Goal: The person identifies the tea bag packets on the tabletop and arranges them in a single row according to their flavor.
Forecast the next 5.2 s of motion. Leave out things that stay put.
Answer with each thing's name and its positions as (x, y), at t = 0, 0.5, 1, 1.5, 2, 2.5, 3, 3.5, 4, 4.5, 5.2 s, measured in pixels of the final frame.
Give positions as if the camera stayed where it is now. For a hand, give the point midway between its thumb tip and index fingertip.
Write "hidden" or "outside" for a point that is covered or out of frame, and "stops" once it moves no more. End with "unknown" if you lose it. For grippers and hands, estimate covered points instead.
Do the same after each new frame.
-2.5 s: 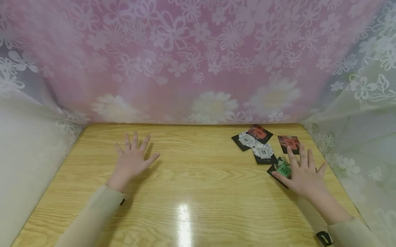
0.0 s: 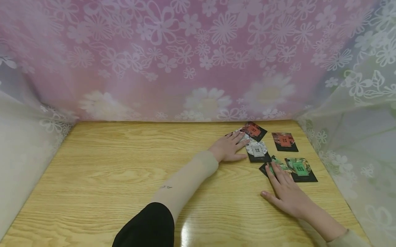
white and black tea bag packet: (235, 139) (233, 139) (221, 139) (205, 137) (177, 136) (141, 138) (123, 140) (115, 143) (111, 145) stops

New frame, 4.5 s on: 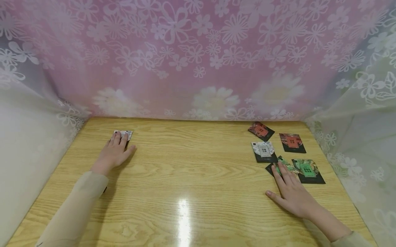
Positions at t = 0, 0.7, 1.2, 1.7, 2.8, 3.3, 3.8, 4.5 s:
white and black tea bag packet: (264, 152) (264, 152) (264, 152) (264, 152) (264, 152) (264, 152) (262, 152) (252, 151)
left hand: (136, 139) (158, 137) unknown

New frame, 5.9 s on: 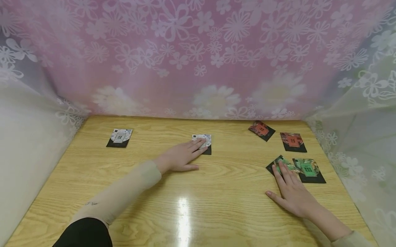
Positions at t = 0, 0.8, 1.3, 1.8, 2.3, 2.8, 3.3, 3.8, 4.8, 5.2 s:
white and black tea bag packet: (201, 144) (175, 143) (174, 142) (174, 142) (173, 142) (162, 140) (152, 139) stops
green and black tea bag packet: (282, 168) (282, 168) (282, 168) (282, 168) (282, 168) (282, 168) (282, 168) (282, 168) (268, 159) (251, 153)
left hand: (208, 157) (181, 156) (186, 151) (190, 144) (188, 145) (175, 145) (165, 143) (161, 144) (163, 146) unknown

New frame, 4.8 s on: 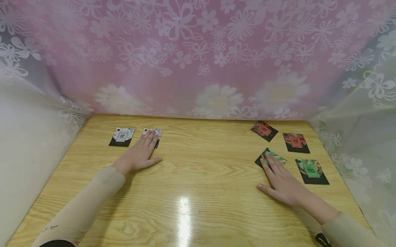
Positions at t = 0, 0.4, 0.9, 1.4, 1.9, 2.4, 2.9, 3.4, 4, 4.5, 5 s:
green and black tea bag packet: (271, 160) (253, 153) (234, 146) (218, 140) (200, 137) (188, 138) hidden hidden hidden (178, 140) (178, 140)
right hand: (262, 170) (247, 164) (229, 158) (214, 151) (197, 148) (185, 150) unknown

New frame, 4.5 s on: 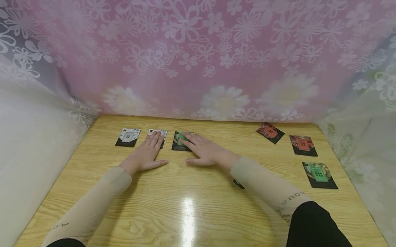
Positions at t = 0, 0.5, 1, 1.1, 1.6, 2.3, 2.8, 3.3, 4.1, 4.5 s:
green and black tea bag packet: (320, 175) (320, 175) (320, 175) (320, 175) (320, 175) (320, 176) (320, 176) (316, 176) (290, 170) (274, 164)
right hand: (187, 149) (207, 145) (235, 147) (241, 149) (271, 157) (303, 171) (308, 176) (305, 174) (280, 171) (264, 166)

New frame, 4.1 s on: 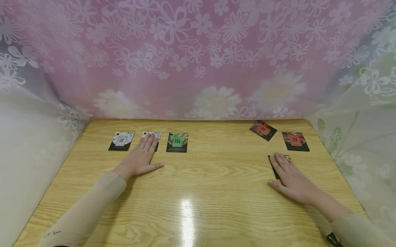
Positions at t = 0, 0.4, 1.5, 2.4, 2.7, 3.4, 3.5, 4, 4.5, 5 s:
green and black tea bag packet: (283, 167) (267, 161) (225, 146) (207, 142) stops
right hand: (273, 168) (258, 163) (216, 148) (200, 142) (205, 148) (204, 153) (204, 153) (201, 154) (200, 153) (201, 150)

